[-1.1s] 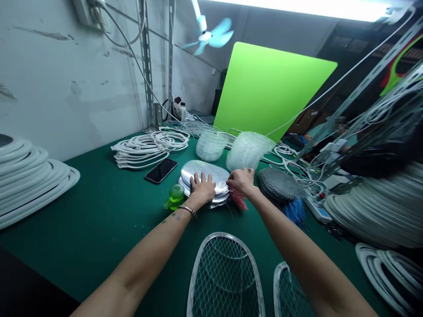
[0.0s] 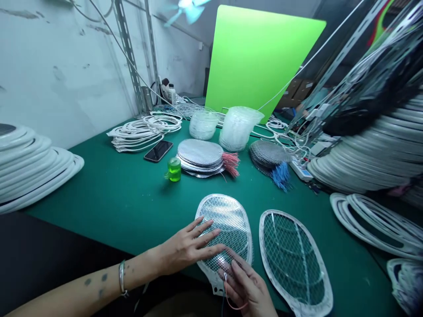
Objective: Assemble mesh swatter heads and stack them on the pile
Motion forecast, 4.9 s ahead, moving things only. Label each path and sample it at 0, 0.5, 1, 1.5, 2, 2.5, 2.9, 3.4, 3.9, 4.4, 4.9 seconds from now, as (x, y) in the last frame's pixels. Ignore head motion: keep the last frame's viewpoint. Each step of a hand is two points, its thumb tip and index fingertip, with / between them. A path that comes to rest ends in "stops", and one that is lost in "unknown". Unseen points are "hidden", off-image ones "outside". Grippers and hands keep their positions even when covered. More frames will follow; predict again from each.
left hand: (203, 249)/(225, 246) (207, 243)/(225, 238) (202, 250)/(225, 234) (236, 219)/(236, 202) (236, 220)/(235, 202) (238, 227)/(235, 203) (236, 228)/(235, 204) (236, 228)/(235, 205) (231, 219)/(227, 199) (220, 215)/(223, 197) (218, 316)/(226, 311)
right hand: (233, 258)/(227, 249) (234, 254)/(230, 248) (232, 250)/(229, 250) (231, 250)/(228, 249) (231, 250)/(228, 251) (225, 298)/(220, 300) (238, 258)/(238, 236) (225, 258)/(236, 227) (223, 261)/(231, 228) (215, 256)/(222, 217) (217, 260)/(217, 221)

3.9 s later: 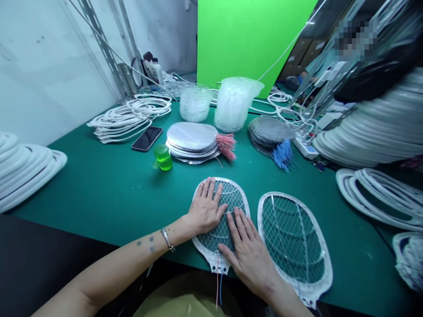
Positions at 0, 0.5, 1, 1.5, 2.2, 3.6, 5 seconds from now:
white swatter frame half with mesh: (294, 244) (294, 244) (294, 244) (294, 244) (294, 244) (285, 242) (226, 226)
left hand: (227, 206)/(223, 185) (216, 202)/(218, 183) (213, 303)/(222, 297) (216, 305)/(225, 298) (218, 305)/(229, 305) (221, 215)/(218, 193) (197, 205)/(199, 202)
right hand: (220, 248)/(227, 214) (212, 244)/(217, 205) (213, 248)/(213, 208) (217, 265)/(213, 209) (218, 264)/(214, 208) (315, 251)/(324, 248) (257, 221)/(255, 217)

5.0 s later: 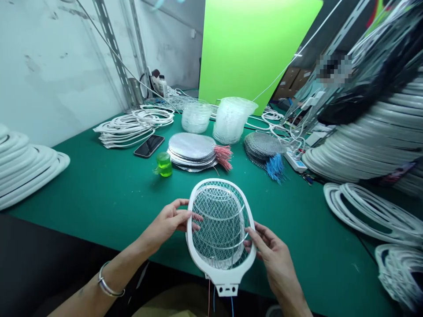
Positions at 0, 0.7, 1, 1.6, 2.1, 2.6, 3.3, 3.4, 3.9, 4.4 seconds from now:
left hand: (195, 208)/(196, 206) (193, 205)/(192, 206) (193, 206)/(193, 207) (192, 205)/(191, 206) (190, 206)/(188, 212) (190, 207)/(188, 213) (190, 205)/(189, 212) (190, 205)/(189, 212) (192, 208)/(196, 197) (191, 204)/(194, 196)
right hand: (249, 226)/(248, 223) (244, 227)/(245, 225) (244, 229)/(246, 228) (245, 227)/(246, 225) (247, 229)/(246, 235) (247, 227)/(246, 233) (245, 227)/(245, 223) (245, 226)/(244, 223) (243, 227)/(243, 213) (245, 222)/(244, 217)

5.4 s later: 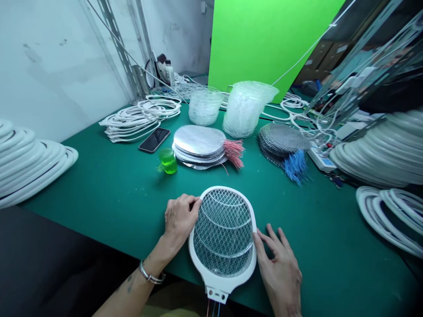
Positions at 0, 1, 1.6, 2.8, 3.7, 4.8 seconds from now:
small green glue bottle: (168, 162) (168, 162) (168, 162) (168, 162) (168, 162) (198, 261)
left hand: (199, 200)/(199, 203) (207, 213)/(211, 191) (208, 214)/(211, 193) (189, 268)/(203, 263) (203, 236)/(208, 206) (209, 284)/(212, 243)
right hand: (255, 235)/(254, 231) (247, 238)/(254, 216) (228, 247)/(248, 215) (219, 291)/(213, 255) (217, 282)/(216, 247) (217, 283)/(232, 234)

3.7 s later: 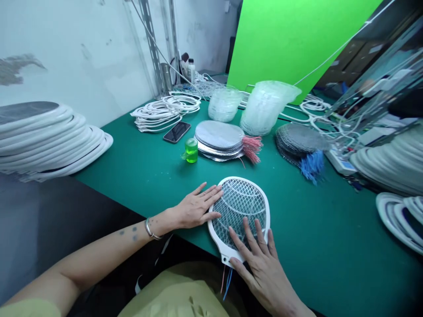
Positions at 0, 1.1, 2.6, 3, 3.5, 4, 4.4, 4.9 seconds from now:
small green glue bottle: (191, 151) (223, 231) (268, 171) (288, 188) (287, 198) (279, 235) (272, 254) (256, 264)
left hand: (222, 216)/(228, 192) (232, 248)/(236, 215) (271, 183)/(273, 163) (292, 205)/(300, 184) (292, 215)/(298, 188) (285, 264)/(295, 229) (273, 275)/(290, 247) (254, 289)/(273, 261)
right hand: (233, 257)/(233, 227) (233, 256)/(248, 218) (234, 257)/(248, 218) (235, 258)/(250, 219) (233, 261)/(249, 219) (266, 225)/(259, 203) stops

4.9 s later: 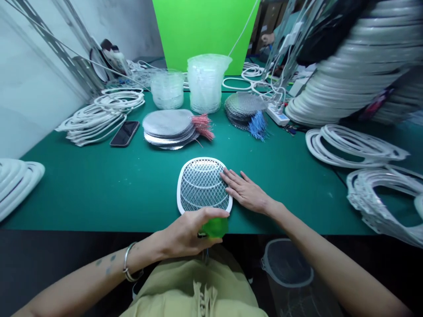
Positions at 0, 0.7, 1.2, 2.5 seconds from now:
silver mesh sheet with red wire: (204, 188) (204, 188) (195, 189) (204, 188)
small green glue bottle: (215, 225) (131, 159) stops
left hand: (220, 244)/(227, 216) (162, 178)/(148, 157) (180, 211)/(188, 202) (170, 206)/(178, 213)
right hand: (226, 191)/(219, 175) (224, 204)/(233, 182) (213, 201)/(216, 196) unknown

